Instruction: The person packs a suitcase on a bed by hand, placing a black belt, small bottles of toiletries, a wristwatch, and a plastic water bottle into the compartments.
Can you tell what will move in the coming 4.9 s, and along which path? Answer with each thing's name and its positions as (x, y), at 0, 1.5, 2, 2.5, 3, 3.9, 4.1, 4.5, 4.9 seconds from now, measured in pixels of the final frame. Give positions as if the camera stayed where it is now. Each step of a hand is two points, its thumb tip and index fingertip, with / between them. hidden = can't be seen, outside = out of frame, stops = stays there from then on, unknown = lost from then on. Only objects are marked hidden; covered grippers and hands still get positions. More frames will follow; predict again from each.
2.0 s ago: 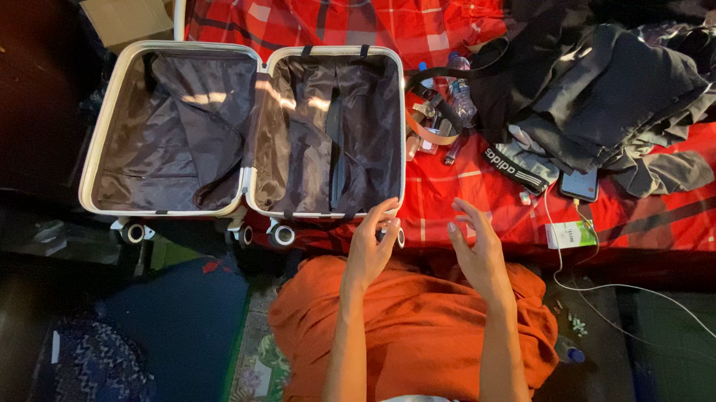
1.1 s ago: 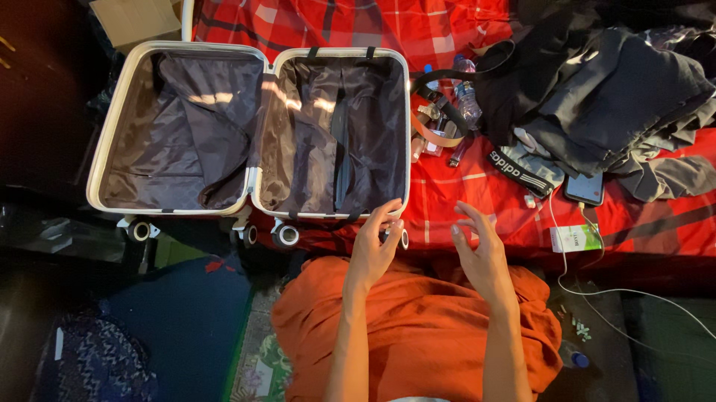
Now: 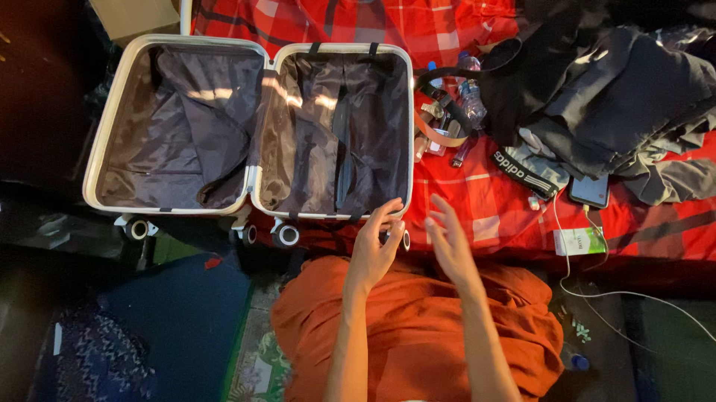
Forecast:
black belt with tan underside: (451, 106) (432, 93) (451, 128) (472, 183) (477, 186) (509, 156) (502, 161) (481, 177) (421, 152)
left hand: (401, 221)/(399, 201) (399, 221)/(404, 205) (453, 222)/(451, 186) (467, 246)/(461, 232) (469, 214)/(474, 185) (487, 173)/(500, 167) (495, 189)/(500, 163) (460, 231)/(467, 193) (435, 202)/(437, 188)
right hand: (430, 223)/(435, 200) (444, 169)/(447, 155) (458, 211)/(466, 196) (484, 204)/(488, 184) (476, 228)/(469, 203) (484, 225)/(481, 197) (484, 220)/(479, 204) (470, 225)/(474, 211) (455, 206)/(440, 190)

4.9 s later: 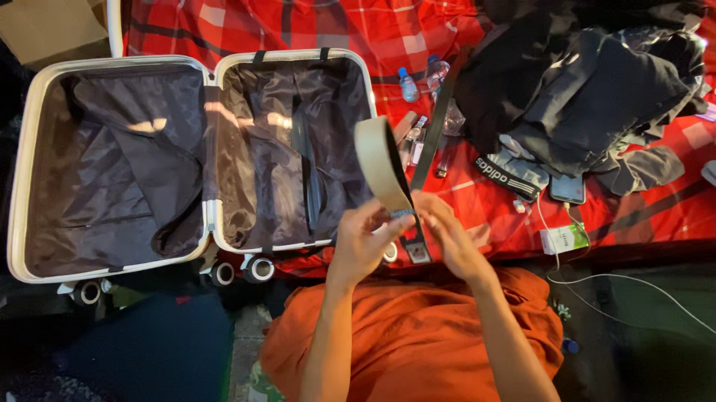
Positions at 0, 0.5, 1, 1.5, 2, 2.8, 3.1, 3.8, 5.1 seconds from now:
black belt with tan underside: (392, 179) (402, 169) (475, 218) (481, 266) (476, 239) (451, 189) (449, 191) (442, 201) (447, 211)
left hand: (411, 221)/(411, 204) (402, 164)/(400, 144) (428, 228)/(434, 205) (440, 277)/(462, 260) (458, 267)/(481, 254) (441, 204)/(433, 176) (433, 203)/(428, 177) (434, 211)/(426, 179) (429, 214)/(447, 193)
right hand: (431, 217)/(414, 201) (440, 287)/(440, 272) (505, 277)/(494, 257) (511, 256)/(523, 224) (529, 231)/(497, 185) (448, 256)/(439, 239) (449, 263)/(433, 241) (461, 266)/(462, 252) (499, 224)/(521, 194)

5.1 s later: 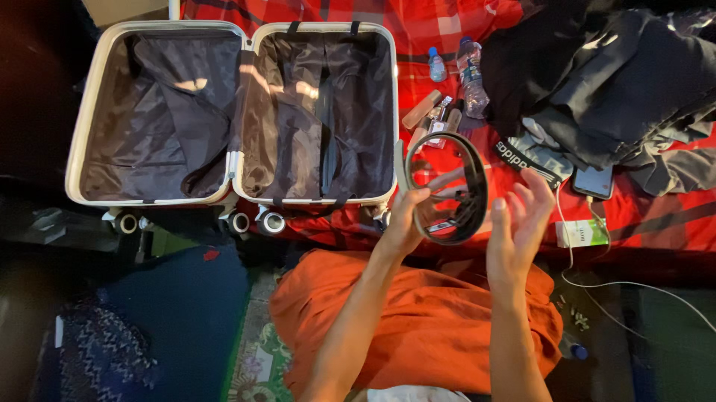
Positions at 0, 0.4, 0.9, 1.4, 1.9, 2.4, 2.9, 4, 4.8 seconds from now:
black belt with tan underside: (444, 188) (453, 199) (432, 185) (382, 169) (289, 174) (183, 171) (186, 190) (200, 189) (182, 166)
left hand: (426, 187)/(448, 170) (429, 197)/(428, 167) (404, 170)/(392, 147) (355, 158)/(361, 151) (250, 161)/(235, 143) (137, 171)/(122, 158) (174, 206)/(134, 200) (171, 208)/(148, 189) (194, 181)/(175, 162)
right hand: (492, 203)/(519, 176) (479, 204)/(472, 185) (466, 185)/(471, 161) (401, 168)/(401, 143) (300, 191)/(298, 150) (192, 182)/(181, 142) (176, 187)/(162, 153) (204, 208)/(199, 178) (236, 181)/(219, 145)

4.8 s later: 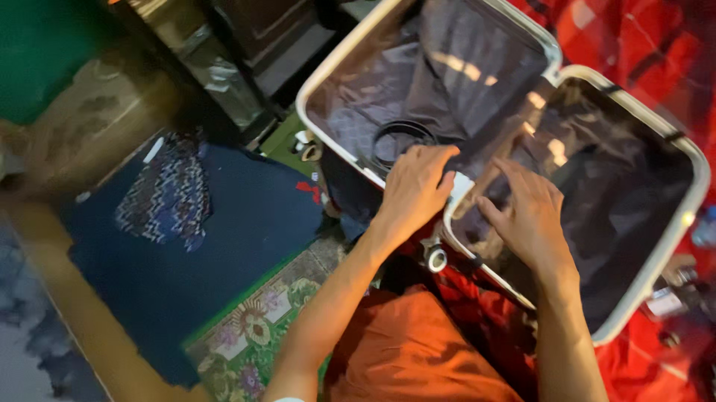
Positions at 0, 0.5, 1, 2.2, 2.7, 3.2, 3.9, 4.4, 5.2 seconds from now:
purple lighter: hidden hidden (669, 317) (668, 340) (644, 287) (609, 275) (569, 255) (478, 201) (433, 166)
left hand: (452, 177)/(454, 151) (641, 277)/(656, 257) (685, 323)/(701, 316) (661, 346)/(661, 328) (633, 298)/(635, 274) (599, 309)/(646, 244) (552, 284)/(591, 219) (473, 236)/(491, 172) (420, 182)/(426, 155)
right hand: (481, 203)/(498, 162) (644, 296)/(662, 280) (658, 331)/(687, 319) (701, 338)/(684, 331) (647, 305)/(669, 281) (616, 298)/(630, 273) (567, 285)/(574, 255) (479, 242)/(487, 209) (455, 178)/(451, 162)

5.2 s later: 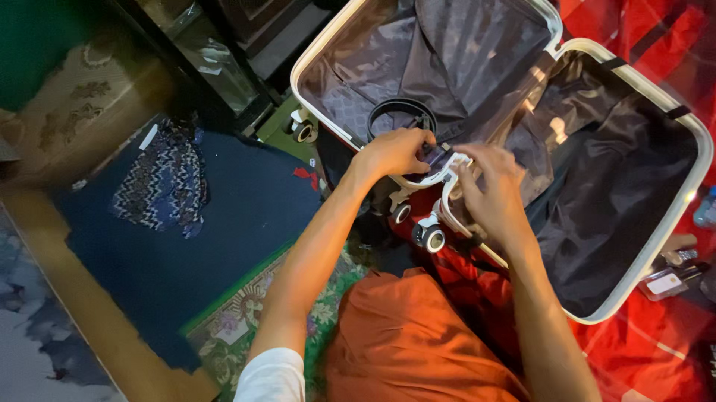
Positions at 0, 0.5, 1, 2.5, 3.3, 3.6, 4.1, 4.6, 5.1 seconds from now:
square perfume bottle with white label and black cap: (666, 283) (666, 283) (666, 283) (666, 283) (715, 306) (701, 319) (660, 342) (649, 319) (649, 312)
left hand: (423, 171)/(429, 143) (420, 163)/(420, 141) (468, 163)/(470, 153) (670, 334)/(700, 326) (647, 285)/(652, 286) (664, 300)/(680, 318) (646, 325)/(661, 338) (641, 308)/(655, 315) (632, 299)/(653, 316)
right hand: (461, 167)/(457, 151) (434, 167)/(436, 161) (482, 190)/(483, 171) (636, 274)/(711, 257) (681, 317)/outside (687, 341)/outside (695, 363)/outside (679, 341)/(685, 302) (630, 335)/(697, 304)

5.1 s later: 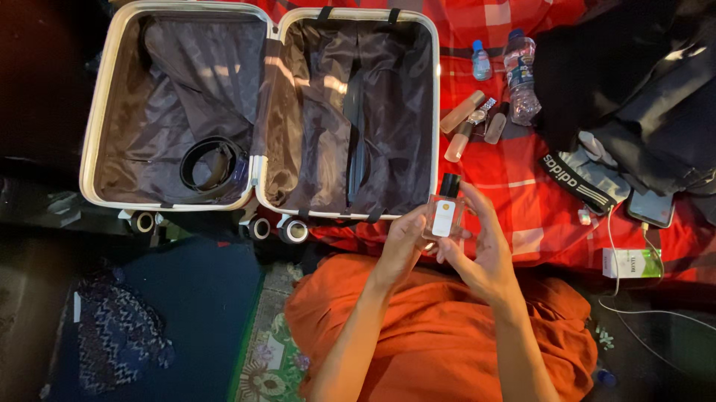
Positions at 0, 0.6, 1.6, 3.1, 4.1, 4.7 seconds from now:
square perfume bottle with white label and black cap: (444, 213) (446, 218) (405, 209) (237, 171) hidden (226, 161)
left hand: (416, 217)/(454, 211) (420, 221)/(452, 216) (386, 212)/(411, 197) (238, 178)/(235, 164) (249, 175)/(235, 158) (419, 167)/(418, 146)
right hand: (441, 241)/(466, 185) (436, 254)/(465, 181) (401, 240)/(412, 199) (243, 193)/(232, 164) (274, 191)/(264, 174) (461, 164)/(462, 148)

